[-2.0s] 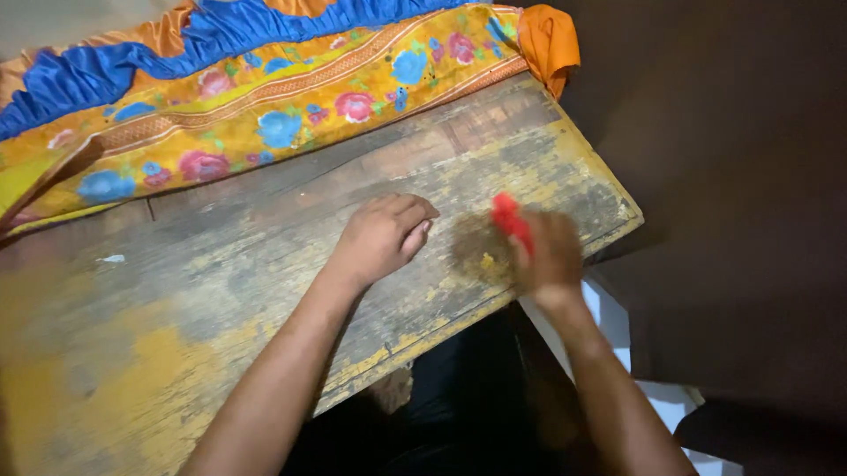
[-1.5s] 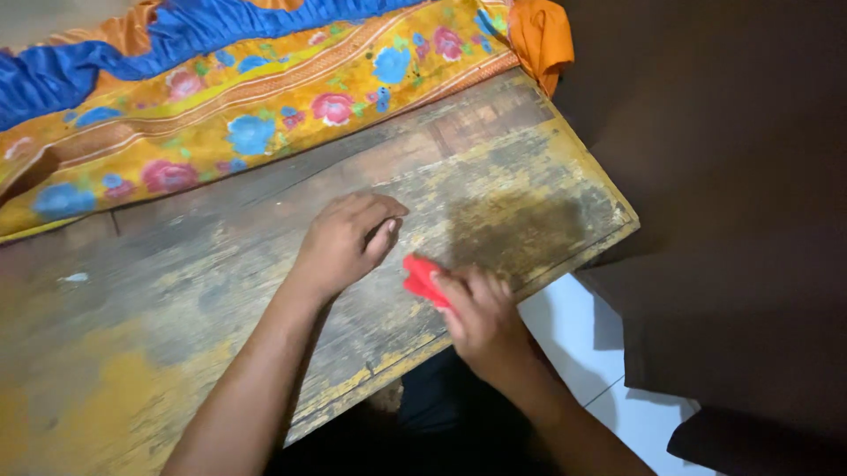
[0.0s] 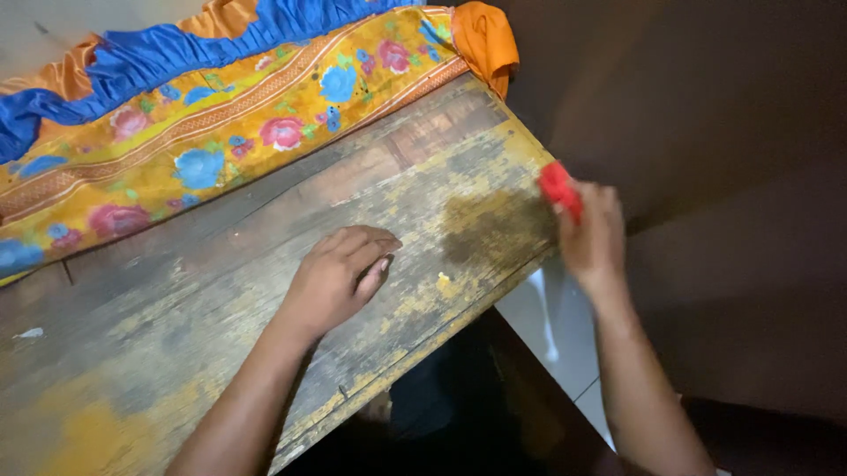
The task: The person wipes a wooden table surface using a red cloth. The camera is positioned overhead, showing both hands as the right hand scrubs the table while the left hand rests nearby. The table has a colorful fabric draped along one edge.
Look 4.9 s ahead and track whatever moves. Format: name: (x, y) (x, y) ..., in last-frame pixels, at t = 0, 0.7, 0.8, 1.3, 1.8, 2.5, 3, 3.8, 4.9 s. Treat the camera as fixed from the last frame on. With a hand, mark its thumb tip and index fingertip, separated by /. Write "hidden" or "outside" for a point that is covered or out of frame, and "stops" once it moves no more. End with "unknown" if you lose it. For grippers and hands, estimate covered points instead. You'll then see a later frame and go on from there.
red cloth: (560, 190) (581, 194) (556, 208) (440, 264) (568, 191) (435, 237) (537, 172) (451, 233) (402, 221)
left hand: (391, 261)/(396, 252) (374, 267)/(396, 256) (362, 263)/(372, 262) (347, 257)/(356, 257) (393, 271)/(403, 265) (371, 240)/(384, 236) (369, 245)/(380, 242) (378, 252)/(382, 252) (346, 235)/(356, 233)
right hand: (561, 208)/(569, 189) (579, 214)/(594, 195) (553, 226)/(566, 213) (449, 286)/(447, 262) (567, 209)/(581, 188) (451, 257)/(440, 234) (539, 188)/(549, 172) (451, 246)/(451, 216) (415, 236)/(408, 220)

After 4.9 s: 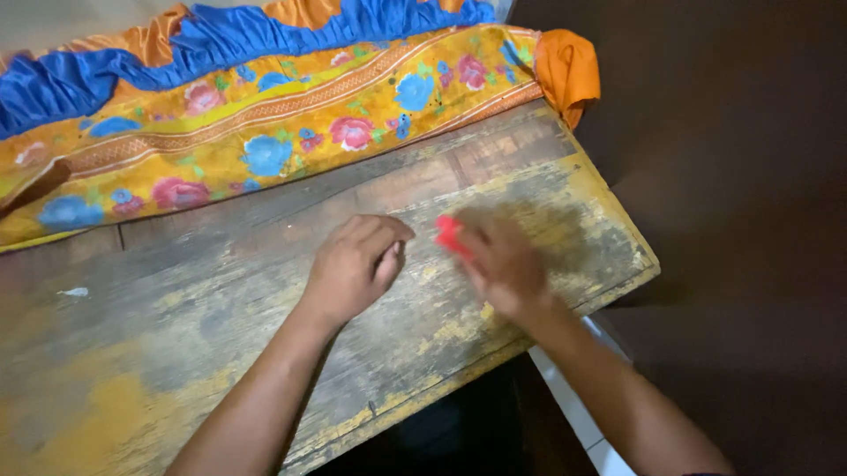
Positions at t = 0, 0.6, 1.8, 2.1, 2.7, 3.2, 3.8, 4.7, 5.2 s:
red cloth: (453, 238) (604, 181) (515, 205) (437, 248) (618, 194) (516, 240) (558, 218) (557, 212) (528, 231)
left hand: (401, 246)/(410, 245) (396, 245)/(405, 241) (392, 240)/(405, 235) (393, 245)/(408, 237) (429, 270)/(430, 271) (425, 261)/(438, 260) stops
right hand: (463, 255)/(459, 237) (599, 199)/(614, 186) (518, 218)/(524, 207) (455, 267)/(446, 248) (615, 210)/(631, 199) (521, 258)/(524, 232) (549, 229)/(558, 214) (552, 229)/(565, 209) (529, 247)/(537, 226)

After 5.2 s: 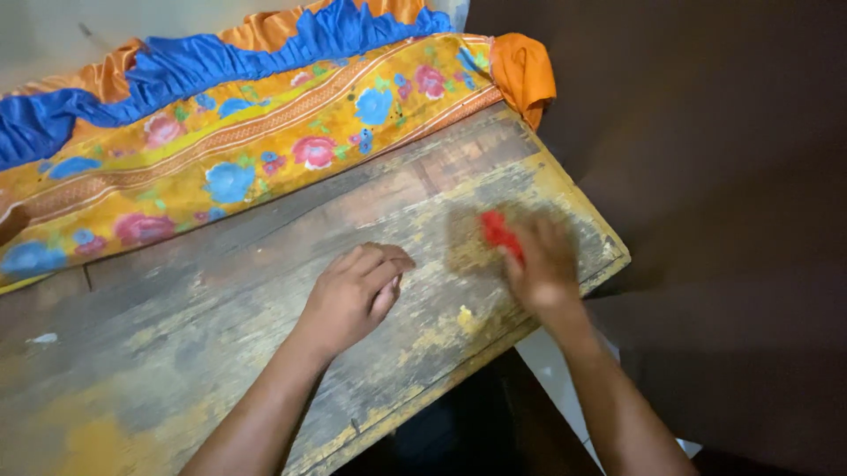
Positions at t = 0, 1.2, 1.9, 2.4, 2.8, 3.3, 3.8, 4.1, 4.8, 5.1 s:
red cloth: (500, 234) (565, 195) (520, 231) (558, 218) (487, 250) (573, 219) (476, 257) (463, 262) (565, 185) (506, 220)
left hand: (399, 277)/(407, 273) (396, 274)/(409, 269) (400, 277)/(411, 270) (406, 303)/(420, 266) (408, 303)/(417, 263) (411, 301)/(414, 254) (405, 297)/(410, 259) (403, 288)/(408, 270) (426, 270)/(433, 263) (488, 205)/(490, 201)
right hand: (503, 250)/(508, 228) (560, 208)/(575, 195) (519, 245)/(527, 223) (545, 218)/(562, 211) (486, 261)/(499, 238) (570, 229)/(582, 216) (479, 273)/(477, 250) (468, 276)/(464, 250) (560, 197)/(571, 179) (503, 231)/(506, 207)

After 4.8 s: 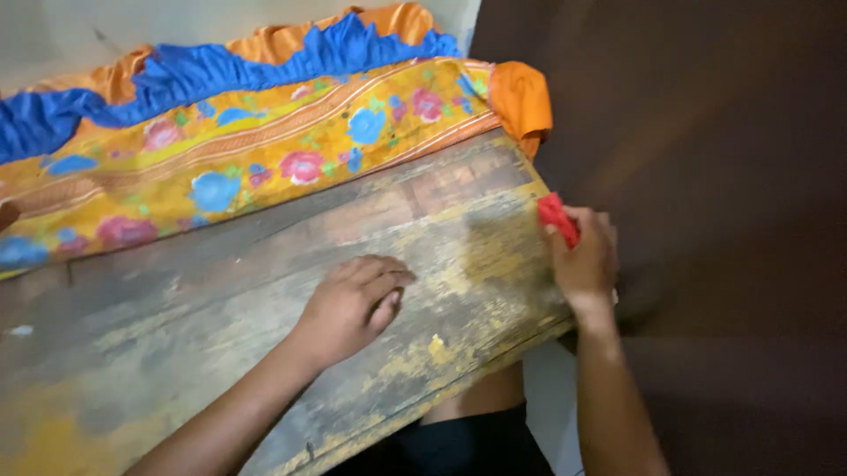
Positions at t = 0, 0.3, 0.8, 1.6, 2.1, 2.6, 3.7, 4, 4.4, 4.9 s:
red cloth: (557, 218) (490, 250) (563, 203) (559, 191) (498, 220) (528, 207) (469, 212) (514, 198) (552, 196) (571, 224)
left hand: (400, 295)/(408, 287) (470, 234)/(474, 230) (462, 228)/(471, 225) (449, 223)/(462, 222) (442, 216)/(456, 216) (444, 218)/(455, 218) (438, 213)/(446, 221) (442, 217)/(448, 225) (461, 246)/(477, 227) (495, 232)/(504, 215)
right hand: (551, 230)/(564, 213) (485, 261)/(491, 237) (559, 214)/(571, 198) (554, 206)/(570, 189) (506, 240)/(507, 217) (526, 220)/(536, 201) (475, 238)/(479, 210) (516, 219)/(526, 196) (546, 209)/(561, 194) (564, 232)/(581, 219)

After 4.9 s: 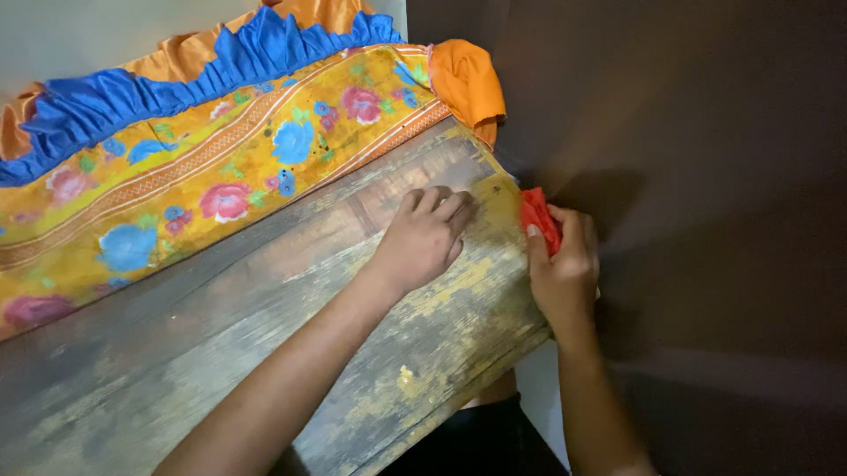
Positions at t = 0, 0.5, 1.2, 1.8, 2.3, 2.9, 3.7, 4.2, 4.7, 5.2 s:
red cloth: (539, 218) (537, 220) (534, 220) (532, 222) (532, 221) (528, 223) (443, 235) (517, 196) (476, 207) (451, 223)
left hand: (459, 238)/(466, 216) (471, 233)/(476, 211) (471, 237)/(478, 209) (452, 250)/(454, 221) (468, 242)/(465, 216) (469, 242)/(464, 224) (417, 255)/(420, 242) (415, 265)/(419, 248) (413, 262)/(419, 248) (418, 262)/(415, 254)
right hand: (533, 227)/(549, 211) (529, 229)/(546, 210) (528, 231)/(544, 210) (525, 233)/(540, 211) (523, 234)/(539, 210) (520, 235)/(534, 213) (442, 249)/(442, 225) (515, 208)/(526, 192) (477, 217)/(481, 201) (455, 239)/(457, 218)

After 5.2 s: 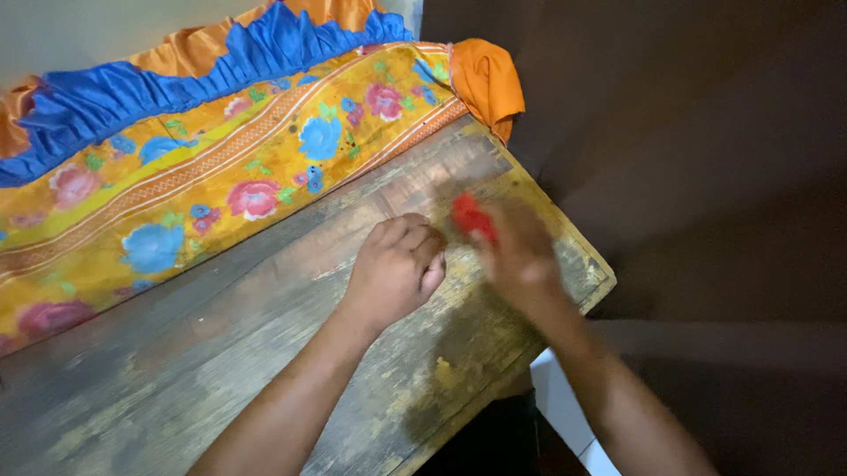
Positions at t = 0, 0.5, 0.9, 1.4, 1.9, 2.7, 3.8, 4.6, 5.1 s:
red cloth: (472, 218) (526, 178) (453, 219) (516, 174) (423, 245) (525, 204) (552, 234) (554, 232) (546, 235)
left hand: (444, 257)/(439, 249) (437, 252)/(431, 249) (411, 228)/(406, 232) (412, 230)/(406, 234) (395, 220)/(393, 228) (439, 259)/(439, 252) (491, 238)/(498, 201) (489, 238)/(496, 198) (428, 302)/(433, 257)
right hand: (476, 233)/(479, 213) (525, 192)/(539, 179) (453, 235)/(460, 216) (515, 191)/(534, 171) (429, 263)/(427, 236) (520, 218)/(534, 205) (546, 244)/(563, 226) (545, 241)/(562, 226) (541, 246)/(556, 230)

